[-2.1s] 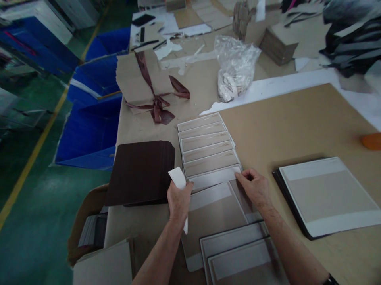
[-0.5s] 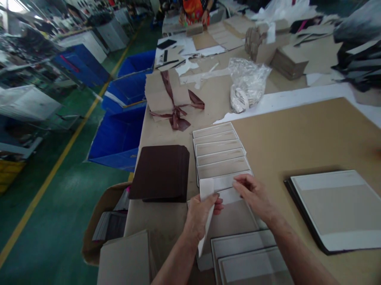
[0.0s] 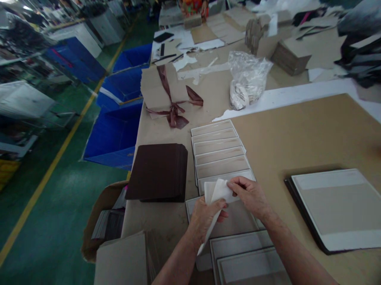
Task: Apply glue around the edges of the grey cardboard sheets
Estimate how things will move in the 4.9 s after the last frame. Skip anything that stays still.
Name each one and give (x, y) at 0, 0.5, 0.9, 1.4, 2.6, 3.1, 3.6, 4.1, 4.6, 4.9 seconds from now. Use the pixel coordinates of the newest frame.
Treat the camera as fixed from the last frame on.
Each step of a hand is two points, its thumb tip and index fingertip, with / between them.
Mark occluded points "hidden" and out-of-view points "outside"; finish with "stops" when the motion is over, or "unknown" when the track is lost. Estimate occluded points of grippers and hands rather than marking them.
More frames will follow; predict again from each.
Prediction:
bunch of white strips: (211, 196) (201, 192) (193, 189) (186, 172) (188, 169) (189, 169) (185, 170) (164, 193) (173, 218) (173, 215)
white strip: (221, 192) (224, 196) (226, 187) (222, 170) (221, 167) (221, 167) (220, 170) (222, 166) stops
right hand: (229, 183)/(229, 188) (240, 186)/(237, 180) (249, 172)/(250, 173) (245, 163)/(245, 166) (241, 159)/(243, 164) (241, 159)/(243, 164) unknown

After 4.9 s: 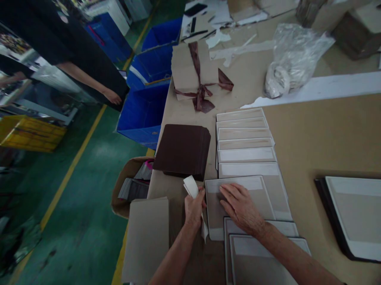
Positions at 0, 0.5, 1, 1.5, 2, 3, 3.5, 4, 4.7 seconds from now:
bunch of white strips: (192, 189) (210, 171) (210, 170) (211, 169) (211, 169) (209, 167) (210, 167) (215, 169) (223, 173)
left hand: (204, 188)/(205, 190) (216, 175)/(216, 173) unknown
right hand: (223, 202)/(219, 189) (231, 184)/(229, 172) (228, 185)/(226, 171) (227, 184)/(225, 170) (227, 184)/(224, 171) (226, 182)/(225, 169) (224, 186)/(221, 170) (244, 172)/(238, 164) (247, 160)/(244, 169)

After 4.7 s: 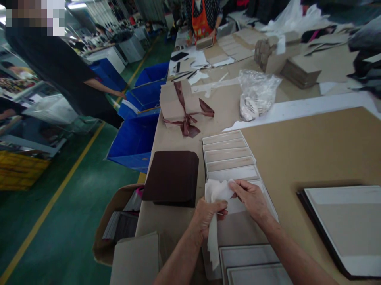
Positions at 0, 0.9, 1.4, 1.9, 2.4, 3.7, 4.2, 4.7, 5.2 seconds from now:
bunch of white strips: (212, 198) (203, 191) (203, 181) (197, 168) (199, 164) (200, 163) stops
white strip: (223, 192) (233, 188) (235, 180) (230, 165) (229, 163) (228, 161) (230, 160) (230, 160) (227, 162)
left hand: (229, 203)/(224, 199) (216, 194)/(212, 193) (216, 184)/(211, 187) (211, 170)/(205, 170) (210, 167)/(204, 164) (208, 166)/(204, 165) (209, 165)/(204, 166) (209, 166)/(204, 166) (205, 167)/(205, 166)
right hand: (230, 183)/(230, 192) (252, 177)/(250, 181) (253, 177)/(255, 180) (247, 162)/(249, 166) (248, 159)/(249, 163) (248, 158)/(250, 160) (248, 158)/(254, 157) (248, 159)/(253, 157) (246, 164)/(237, 164)

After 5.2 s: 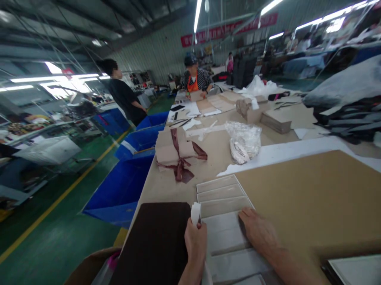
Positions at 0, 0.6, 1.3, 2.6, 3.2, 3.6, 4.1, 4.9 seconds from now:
bunch of white strips: (196, 215) (187, 217) (207, 245) hidden (194, 203) stops
white strip: hidden hidden (232, 238) (225, 204) stops
left hand: (201, 224)/(200, 222) (197, 218)/(196, 222) (223, 252)/(217, 248) unknown
right hand: (249, 219)/(239, 219) (258, 224)/(245, 217) (243, 223)/(246, 229) (245, 199)/(248, 205) (244, 198)/(247, 204) (244, 198)/(247, 204) (244, 198)/(247, 204) (247, 199)/(250, 198)

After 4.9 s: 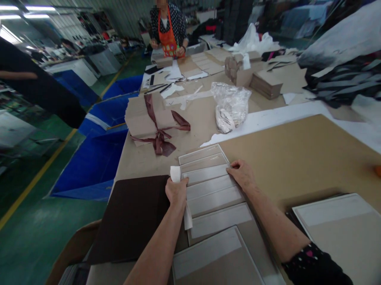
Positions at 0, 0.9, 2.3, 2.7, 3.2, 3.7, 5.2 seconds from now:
bunch of white strips: (176, 176) (169, 173) (173, 170) (169, 170) (171, 168) (172, 166) (179, 161)
left hand: (187, 178)/(179, 179) (175, 175)/(177, 177) (186, 170)/(182, 172) (178, 167)/(179, 170) (176, 166)/(177, 168) (177, 165)/(178, 168) (177, 169)/(179, 165)
right hand: (229, 168)/(232, 167) (229, 162)/(230, 162) (221, 159)/(224, 162) (221, 158)/(223, 162) (220, 158)/(223, 162) (221, 158)/(224, 162) (219, 159)/(216, 162)

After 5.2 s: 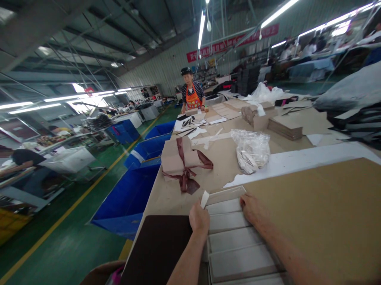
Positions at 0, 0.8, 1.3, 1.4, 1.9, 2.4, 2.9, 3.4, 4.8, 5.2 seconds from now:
bunch of white strips: (205, 200) (195, 200) (205, 229) (207, 236) (213, 233) (202, 224) (195, 198) (197, 194) (199, 193) (200, 192)
white strip: hidden hidden hidden (216, 231) (229, 230) (235, 219) (224, 197) stops
left hand: (203, 210)/(204, 205) (197, 203)/(198, 206) (219, 230)/(217, 234) (225, 236)/(221, 237) (229, 242)/(225, 238) (216, 227)/(211, 228) (203, 196)/(204, 199) (202, 194)/(200, 195) (205, 195)/(203, 196) (205, 194)/(203, 196)
right hand: (246, 203)/(243, 206) (239, 202)/(242, 204) (219, 221)/(217, 217) (218, 229)/(220, 228) (240, 217)/(239, 221) (252, 209)/(256, 213) (241, 190)/(245, 194) (241, 190)/(244, 194) (242, 189)/(246, 192) (242, 189)/(246, 191)

